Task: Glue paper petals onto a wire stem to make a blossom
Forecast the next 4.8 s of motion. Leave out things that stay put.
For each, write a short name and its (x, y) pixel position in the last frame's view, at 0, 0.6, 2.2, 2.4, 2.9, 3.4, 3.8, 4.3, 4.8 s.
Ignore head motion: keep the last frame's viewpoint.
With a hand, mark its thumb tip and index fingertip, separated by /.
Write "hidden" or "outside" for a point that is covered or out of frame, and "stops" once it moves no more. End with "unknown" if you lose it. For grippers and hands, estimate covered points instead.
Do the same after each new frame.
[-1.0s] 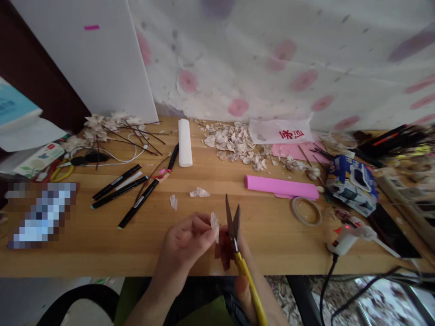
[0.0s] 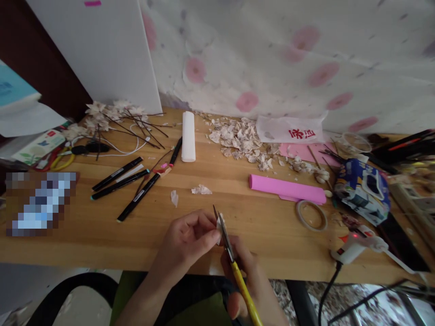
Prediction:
small narrow white petal: (220, 223) (216, 219) (220, 232) (217, 225) (215, 226) (211, 221) (214, 225) (215, 219) (216, 219)
left hand: (221, 230)/(214, 240) (217, 221)/(214, 231) (219, 235)/(215, 247) (217, 228)/(212, 240) (216, 229)/(212, 241) (211, 223)/(208, 233) (213, 227)/(213, 238) (218, 219)/(216, 230) (217, 221)/(217, 232)
right hand: (235, 324)/(213, 245) (235, 292)/(214, 237) unknown

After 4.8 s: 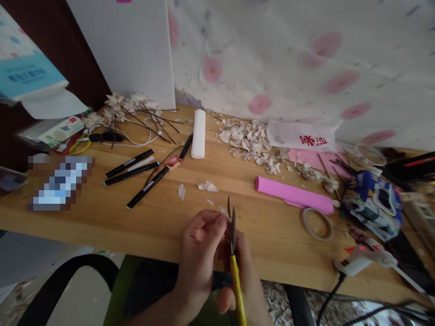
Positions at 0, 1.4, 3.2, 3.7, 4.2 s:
red and yellow handled scissors: (232, 254) (269, 234) stops
small narrow white petal: (224, 214) (180, 179) (178, 171) stops
left hand: (226, 215)/(224, 226) (180, 177)/(178, 179) (166, 194)/(167, 197) unknown
right hand: (225, 320)/(219, 225) (261, 228)/(250, 223) (255, 231)/(249, 226) stops

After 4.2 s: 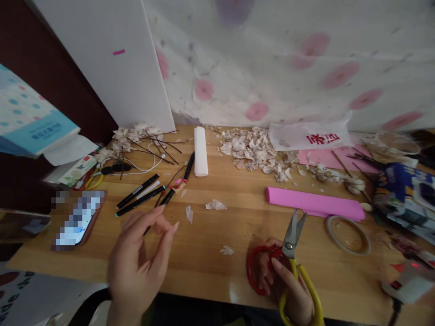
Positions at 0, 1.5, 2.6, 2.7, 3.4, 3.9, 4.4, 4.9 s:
red and yellow handled scissors: (287, 257) (288, 258) (266, 259) (269, 258) (266, 255) (261, 256) (262, 261) (252, 279)
translucent white petal: (189, 215) (194, 220) (237, 254) (236, 255) (236, 256) (233, 256) (237, 257) (230, 239)
left hand: (172, 222)/(172, 207) (193, 211)/(189, 212) (225, 250)/(226, 245) (210, 232)/(212, 228) (194, 205)/(191, 195) (196, 213)/(196, 203) (237, 259)/(237, 263) (231, 238)/(227, 244)
right hand: (274, 258)/(266, 250) (270, 259)/(262, 244) (239, 252)/(247, 236) (240, 252)/(248, 237) (241, 252)/(246, 237) (237, 254)/(242, 239) (234, 256)/(242, 240) outside/(235, 244)

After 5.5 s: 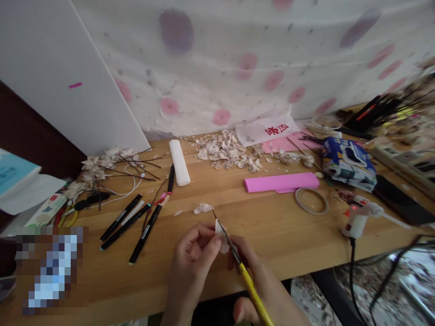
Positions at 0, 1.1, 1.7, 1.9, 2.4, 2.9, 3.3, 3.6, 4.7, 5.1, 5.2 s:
red and yellow handled scissors: (239, 261) (243, 265) (241, 266) (240, 266) (242, 266) (243, 268) (255, 255) (255, 242) (238, 266) stops
translucent white petal: (221, 234) (217, 236) (220, 230) (219, 230) (220, 231) (219, 234) (217, 234) (224, 239) (213, 228) stops
left hand: (223, 233)/(218, 245) (217, 231)/(213, 243) (219, 230)/(220, 239) (220, 228)/(219, 239) (218, 228)/(219, 237) (219, 229)/(216, 241) (217, 229)/(217, 239) (222, 238)/(224, 249) (214, 226)/(214, 236) (216, 229)/(215, 239) (216, 229)/(215, 239)
right hand: outside/(221, 243) outside/(221, 258) outside/(220, 237) outside/(218, 239) outside/(222, 249) outside/(229, 265) (234, 270)/(236, 244) (225, 245)/(235, 230) outside/(214, 244) outside/(214, 252) outside/(214, 253)

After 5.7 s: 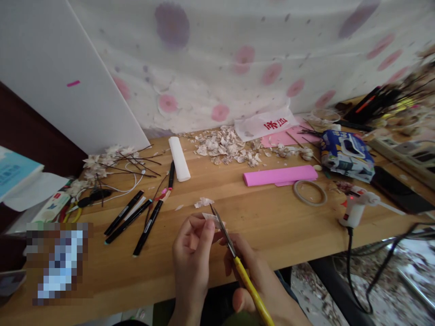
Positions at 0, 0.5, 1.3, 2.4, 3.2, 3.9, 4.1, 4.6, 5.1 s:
red and yellow handled scissors: (235, 255) (242, 262) (265, 234) (232, 244) (234, 248) (239, 252) (238, 252) (239, 253) (240, 249)
translucent white petal: (212, 219) (214, 223) (229, 236) (218, 217) (220, 222) (220, 222) (221, 221) stops
left hand: (213, 217)/(212, 228) (218, 220)/(214, 230) (227, 234)/(228, 243) (215, 218)/(220, 226) (216, 222)/(222, 231) (219, 220)/(222, 231) (221, 218)/(224, 233) (223, 221)/(227, 232) (221, 217)/(225, 226)
right hand: (241, 322)/(212, 238) outside/(220, 247) (235, 232)/(245, 221) (233, 311)/(216, 223) (235, 312)/(215, 235) (255, 321)/(222, 240) (247, 322)/(221, 229) outside/(222, 230) (252, 298)/(221, 240)

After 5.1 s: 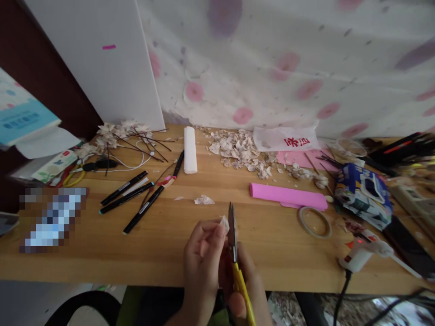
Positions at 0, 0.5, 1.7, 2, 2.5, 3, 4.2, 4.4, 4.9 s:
red and yellow handled scissors: (234, 260) (237, 260) (254, 241) (255, 238) (271, 238) (280, 235) (276, 235) (273, 233) (261, 238)
translucent white petal: (224, 225) (225, 220) (222, 227) (219, 229) (172, 202) (172, 197) stops
larger crinkled white petal: (204, 200) (204, 200) (204, 200) (204, 200) (204, 200) (204, 200) (206, 196) (212, 206) (229, 236)
left hand: (226, 223)/(225, 232) (228, 221)/(230, 231) (221, 229)/(226, 236) (219, 230)/(223, 239) (173, 201)/(173, 204) (174, 209)/(183, 200) (207, 201)/(207, 206) (217, 211)/(215, 219) (227, 240)/(226, 244)
right hand: (238, 318)/(214, 244) outside/(224, 230) (226, 233)/(236, 225) (227, 232)/(235, 224) (246, 236)/(254, 225) (259, 233)/(260, 224) (260, 230)/(257, 221) (253, 227)/(255, 220) (239, 235)/(245, 226)

